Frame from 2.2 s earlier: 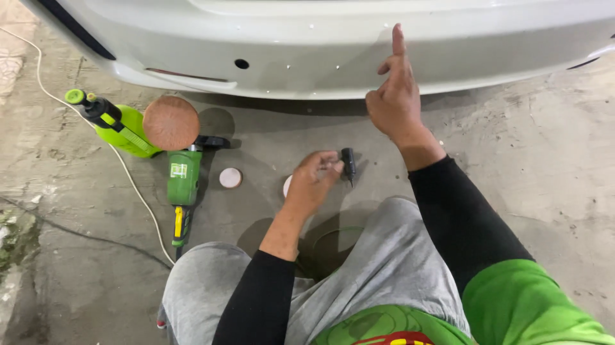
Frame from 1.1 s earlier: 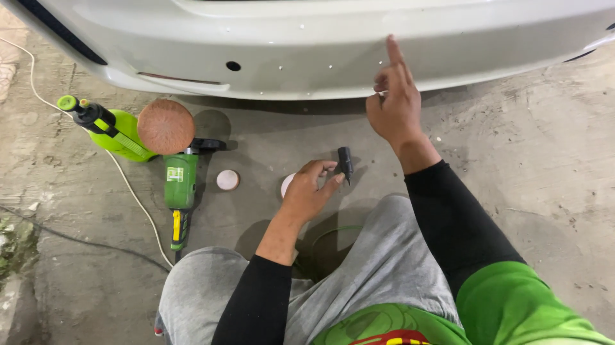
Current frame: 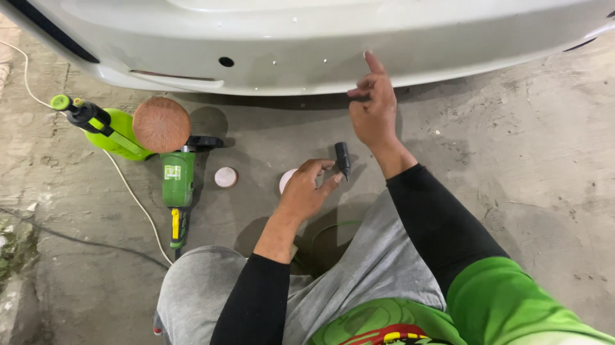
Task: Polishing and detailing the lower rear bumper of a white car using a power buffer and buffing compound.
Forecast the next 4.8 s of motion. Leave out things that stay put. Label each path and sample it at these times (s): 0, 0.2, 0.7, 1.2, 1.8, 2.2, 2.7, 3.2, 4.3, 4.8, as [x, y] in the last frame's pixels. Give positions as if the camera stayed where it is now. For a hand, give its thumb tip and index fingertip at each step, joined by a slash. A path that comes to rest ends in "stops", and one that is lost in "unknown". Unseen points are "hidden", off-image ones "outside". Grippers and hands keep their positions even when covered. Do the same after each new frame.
right hand: [364, 100]/[367, 83] [363, 104]/[365, 88] [348, 119]/[356, 94] [343, 122]/[349, 106] [323, 122]/[326, 101] [322, 117]/[326, 94] [316, 109]/[338, 63] [325, 87]/[331, 59] [320, 109]/[323, 82] [321, 99]/[319, 81]

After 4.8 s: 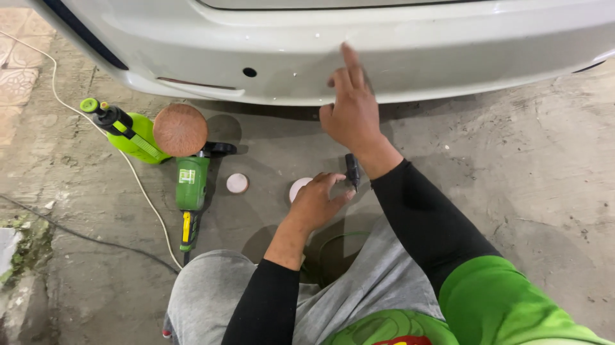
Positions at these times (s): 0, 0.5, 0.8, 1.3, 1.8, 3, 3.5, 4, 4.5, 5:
left hand: [351, 194]/[341, 177] [349, 196]/[339, 178] [349, 197]/[337, 179] [344, 200]/[334, 181] [343, 205]/[332, 181] [349, 203]/[338, 182] [349, 203]/[337, 182] [348, 203]/[337, 180] [346, 204]/[332, 181] [340, 206]/[332, 182]
right hand: [337, 104]/[337, 86] [325, 131]/[327, 111] [325, 137]/[324, 117] [309, 145]/[310, 123] [303, 128]/[317, 94] [321, 84]/[320, 61] [308, 93]/[306, 68] [312, 118]/[311, 99] [297, 126]/[294, 104] [286, 130]/[278, 109]

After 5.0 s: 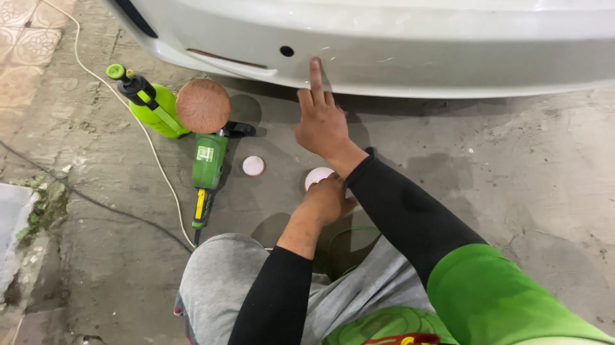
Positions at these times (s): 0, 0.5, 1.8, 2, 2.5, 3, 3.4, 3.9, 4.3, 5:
right hand: [307, 120]/[301, 98] [310, 129]/[305, 108] [324, 118]/[322, 93] [323, 119]/[321, 97] [309, 85]/[304, 62] [290, 79]/[286, 57] [315, 81]/[313, 47] [305, 108]/[298, 81] [309, 122]/[303, 101] [360, 136]/[361, 113]

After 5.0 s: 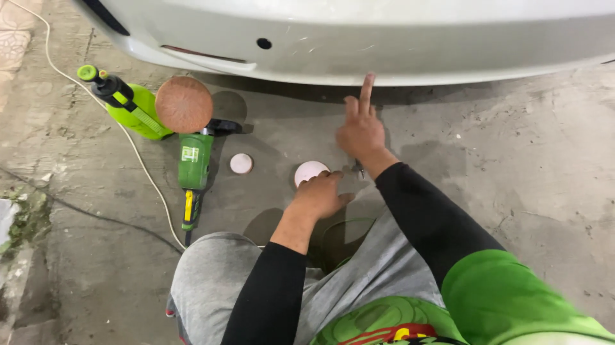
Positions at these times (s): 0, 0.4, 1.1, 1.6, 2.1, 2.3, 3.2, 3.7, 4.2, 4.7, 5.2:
large pink and orange foam pad: [310, 174] [310, 174] [310, 174] [310, 174] [315, 182] [315, 200] [290, 206] [294, 204] [405, 167] [425, 153] [425, 153]
small pink foam pad: [241, 164] [241, 164] [241, 164] [241, 164] [241, 164] [241, 164] [196, 186] [244, 188] [336, 179] [398, 177] [442, 145]
left hand: [350, 198]/[338, 175] [348, 204]/[336, 183] [349, 211]/[340, 189] [348, 210]/[338, 188] [328, 211]/[315, 199] [296, 207]/[285, 205] [239, 204]/[229, 195] [259, 201]/[256, 197] [328, 201]/[322, 194] [376, 186]/[366, 179] [298, 193]/[295, 191]
right hand: [348, 129]/[348, 106] [369, 133]/[369, 108] [408, 83]/[430, 40] [356, 90]/[356, 71] [326, 183]/[321, 163] [314, 216]/[309, 204] [300, 217]/[313, 188] [313, 206]/[311, 205] [412, 179]/[411, 184] [402, 177]/[402, 179] [378, 183]/[377, 181]

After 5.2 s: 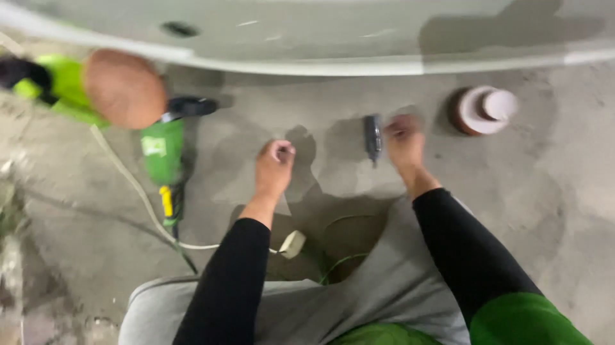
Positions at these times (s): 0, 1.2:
green power buffer with orange pad: [161, 144] [210, 129]
left hand: [290, 150]/[286, 147] [97, 65]/[92, 74]
right hand: [395, 130]/[393, 126] [251, 118]/[263, 99]

